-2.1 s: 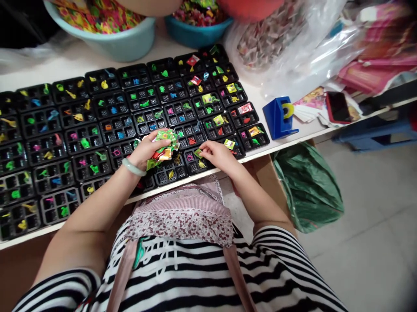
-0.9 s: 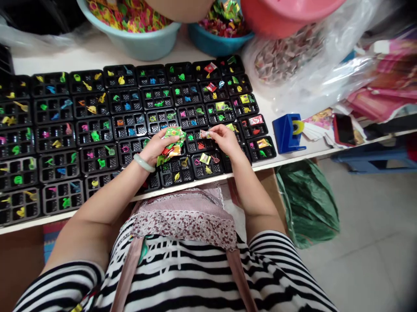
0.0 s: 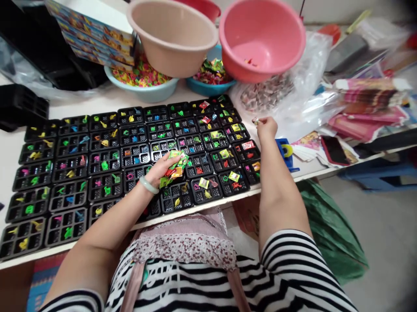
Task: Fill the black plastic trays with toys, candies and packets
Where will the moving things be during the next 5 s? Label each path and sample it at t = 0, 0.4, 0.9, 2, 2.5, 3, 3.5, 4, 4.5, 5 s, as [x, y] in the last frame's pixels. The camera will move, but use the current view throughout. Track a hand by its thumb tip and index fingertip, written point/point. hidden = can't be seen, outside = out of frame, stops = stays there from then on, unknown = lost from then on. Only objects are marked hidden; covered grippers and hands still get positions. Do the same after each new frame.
bunch of colorful packets: [175, 167] [179, 164] [173, 171] [174, 169] [171, 169] [178, 169] [169, 155] [163, 144] [159, 135] [148, 135]
green packet: hidden hidden hidden hidden [193, 164] [183, 157] [190, 141] stops
green packet: hidden hidden hidden hidden hidden hidden hidden hidden [170, 129] [180, 105]
left hand: [185, 157]/[180, 156] [190, 157]/[186, 155] [183, 168]/[181, 162] [183, 166]/[181, 161] [181, 166]/[178, 160] [187, 167]/[183, 161] [177, 148]/[172, 145] [169, 135]/[166, 133] [166, 128]/[162, 127] [155, 126]/[151, 127]
right hand: [260, 121]/[257, 119] [221, 129]/[220, 126] [195, 155]/[201, 155] [197, 152]/[194, 152] [195, 163]/[197, 163] [181, 156]/[184, 154] [183, 141]/[184, 137] [187, 120]/[187, 117] [166, 128]/[172, 128] [176, 107]/[176, 108]

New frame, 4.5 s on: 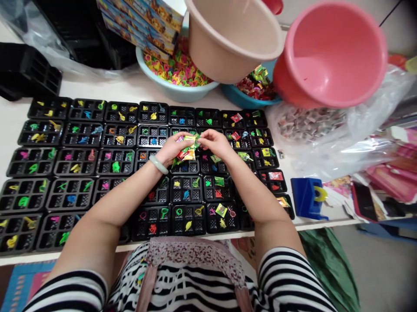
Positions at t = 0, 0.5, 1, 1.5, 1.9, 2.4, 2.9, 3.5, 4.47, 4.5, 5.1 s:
bunch of colorful packets: [187, 147] [173, 144] [167, 143] [166, 148] [163, 151] [163, 156] [165, 174] [160, 195] [158, 200] [158, 199] [148, 190]
green packet: [198, 140] [212, 112] stops
green packet: hidden hidden hidden [171, 136] [185, 136] stops
left hand: [198, 143]/[191, 137] [185, 136]/[178, 134] [176, 135]/[171, 132] [176, 134]/[168, 134] [172, 140]/[165, 139] [172, 147]/[165, 144] [177, 169]/[169, 163] [171, 181]/[164, 180] [164, 181]/[158, 185] [163, 181]/[158, 185] [137, 173]/[143, 174]
right hand: [195, 139]/[200, 139] [208, 113]/[207, 113] [189, 115]/[191, 117] [167, 138]/[176, 137] [187, 130]/[188, 130] [177, 152]/[182, 151] [179, 160]/[181, 161] [178, 189]/[180, 185] [194, 211]/[187, 203] [194, 211]/[188, 203] [151, 210]/[146, 208]

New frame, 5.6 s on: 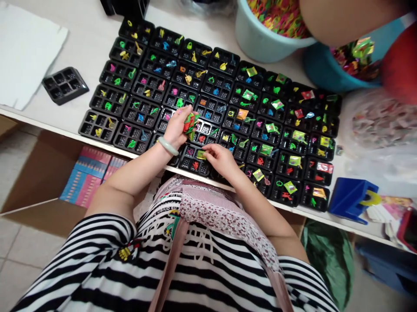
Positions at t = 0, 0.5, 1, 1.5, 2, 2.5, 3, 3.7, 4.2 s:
bunch of colorful packets: [190, 122] [191, 122] [185, 119] [190, 108] [194, 91] [196, 82] [205, 77] [195, 61] [180, 57]
yellow-green packet: hidden [202, 136] [209, 127] stops
green packet: hidden hidden hidden hidden [205, 100] [222, 77] hidden hidden hidden
red packet: hidden hidden hidden hidden hidden hidden hidden [202, 68] [206, 48]
left hand: [191, 100]/[191, 106] [190, 99]/[189, 106] [190, 98]/[186, 106] [191, 83]/[187, 94] [192, 64]/[189, 77] [201, 63]/[197, 68] [214, 69]/[207, 70] [204, 54]/[198, 52] [186, 56]/[181, 50]
right hand: [204, 153]/[202, 150] [198, 133]/[205, 134] [209, 127]/[209, 130] [214, 105]/[213, 100] [203, 100]/[208, 101] [214, 79]/[216, 77] [208, 71]/[217, 73] [205, 61]/[210, 63] [201, 52]/[205, 49]

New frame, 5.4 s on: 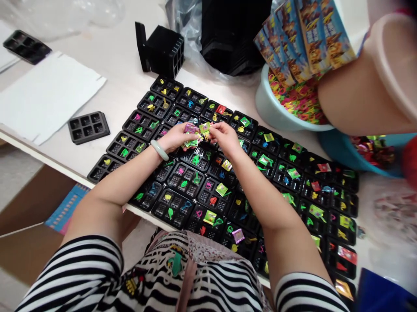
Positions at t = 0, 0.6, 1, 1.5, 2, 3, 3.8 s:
bunch of colorful packets: [191, 136] [180, 159] [169, 171] [160, 190] [148, 193] [129, 189] hidden
yellow-green packet: [205, 128] [202, 143] [200, 152] stops
yellow-green packet: hidden [189, 163] [190, 174] hidden hidden hidden hidden
purple packet: hidden hidden hidden [181, 191] [180, 195] [177, 201] [177, 201]
orange packet: hidden hidden hidden hidden [160, 186] [144, 187] [144, 187]
left hand: [201, 140]/[198, 133] [190, 161]/[186, 155] [181, 173]/[177, 166] [171, 190]/[167, 183] [158, 196]/[156, 181] [139, 190]/[135, 181] [111, 170]/[105, 165]
right hand: [204, 129]/[208, 131] [187, 159]/[193, 158] [191, 172]/[191, 169] [176, 191]/[179, 189] [153, 191]/[161, 182] [143, 177]/[151, 176] [140, 165]/[140, 164]

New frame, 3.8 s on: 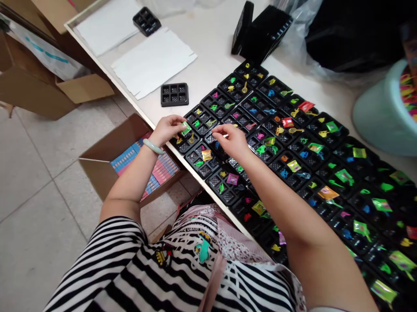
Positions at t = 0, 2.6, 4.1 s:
small bunch of colorful packets: hidden outside [305, 183]
left hand: [188, 130]/[185, 124] [271, 128]/[272, 129] [223, 97]/[218, 91]
right hand: [215, 133]/[213, 133] outside [292, 176]/[288, 173]

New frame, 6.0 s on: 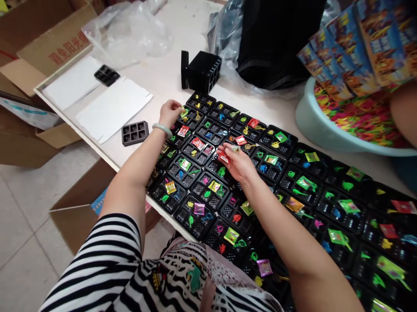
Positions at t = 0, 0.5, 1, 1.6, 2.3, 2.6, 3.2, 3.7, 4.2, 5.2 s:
small bunch of colorful packets: [225, 153] [225, 150] [238, 140] [240, 139] [247, 139] [266, 152] hidden hidden hidden hidden
yellow-green packet: [183, 112] [191, 108] hidden hidden hidden hidden hidden hidden hidden hidden
red packet: hidden hidden [224, 132] [206, 95] [205, 95] [205, 95] hidden hidden hidden hidden
small pale packet: hidden hidden hidden hidden hidden hidden [307, 222] [329, 217] [411, 202] hidden
left hand: [185, 111]/[181, 108] [196, 107]/[190, 105] [227, 132]/[221, 127] [208, 96]/[207, 93] [223, 108]/[221, 104] [248, 123]/[245, 123] [311, 224]/[320, 213] [338, 226]/[326, 205] [411, 200]/[416, 196] [382, 186]/[384, 188]
right hand: [221, 148]/[225, 145] [221, 146]/[226, 141] [238, 135]/[245, 131] [241, 134]/[246, 130] [249, 133]/[250, 133] [271, 147]/[264, 146] [391, 253]/[387, 238] outside outside outside

